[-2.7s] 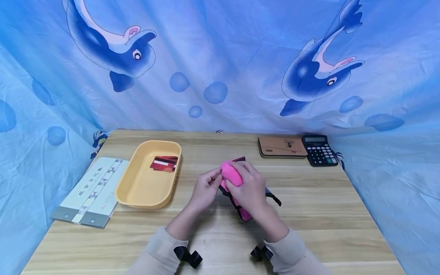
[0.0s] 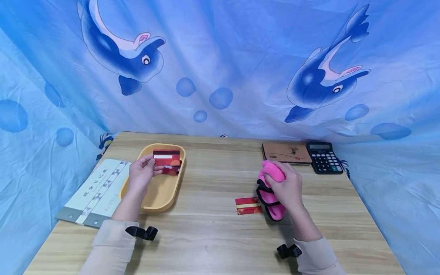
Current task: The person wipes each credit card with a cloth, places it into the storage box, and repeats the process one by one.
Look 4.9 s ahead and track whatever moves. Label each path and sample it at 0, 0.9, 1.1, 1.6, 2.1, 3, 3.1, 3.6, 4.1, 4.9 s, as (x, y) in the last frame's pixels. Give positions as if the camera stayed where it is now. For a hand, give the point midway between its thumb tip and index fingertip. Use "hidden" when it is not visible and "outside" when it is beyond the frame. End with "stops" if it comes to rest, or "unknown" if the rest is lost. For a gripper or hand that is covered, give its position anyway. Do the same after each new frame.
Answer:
pink cloth with black trim: (272, 187) (272, 188) (273, 188) (275, 190) (276, 190) (277, 189) (277, 189) (276, 190) (262, 190) (245, 185)
red credit card with gold stripe: (248, 205) (248, 205) (248, 205) (248, 205) (248, 205) (248, 205) (248, 206) (237, 202) (234, 177) (235, 172)
left hand: (147, 157) (151, 164) (149, 157) (186, 162) (221, 186) (240, 203) (239, 204) (229, 204) (228, 179) (235, 171)
right hand: (265, 169) (266, 170) (268, 170) (270, 170) (272, 170) (274, 169) (274, 169) (272, 170) (256, 173) (236, 170)

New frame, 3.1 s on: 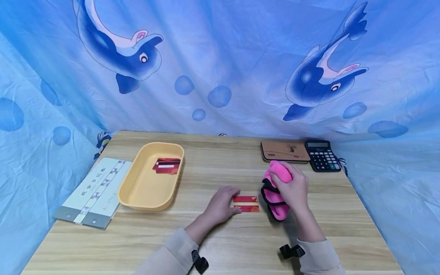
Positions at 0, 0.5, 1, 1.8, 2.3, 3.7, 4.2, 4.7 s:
pink cloth with black trim: (276, 187) (274, 188) (261, 189) (243, 183) (252, 182) (237, 182) (258, 180) (262, 181)
red credit card with gold stripe: (246, 204) (236, 200) (233, 175) (234, 171) (235, 168) hidden (231, 167) (229, 161)
left hand: (237, 202) (228, 203) (226, 178) (233, 170) (225, 168) (231, 170) (220, 163) (218, 163)
right hand: (273, 168) (271, 169) (254, 171) (235, 168) (244, 164) (230, 167) (251, 163) (257, 163)

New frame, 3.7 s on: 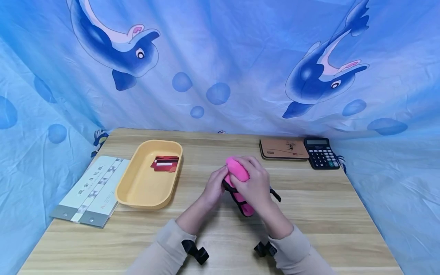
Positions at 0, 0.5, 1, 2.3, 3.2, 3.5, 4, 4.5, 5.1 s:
pink cloth with black trim: (236, 181) (257, 179) (261, 179) (242, 179) (248, 181) (246, 181) (242, 182) (238, 185) (250, 183)
left hand: (230, 168) (219, 162) (217, 161) (226, 166) (226, 167) (229, 167) (225, 167) (228, 170) (211, 166)
right hand: (229, 166) (251, 161) (257, 161) (234, 163) (239, 165) (237, 165) (233, 167) (229, 170) (244, 166)

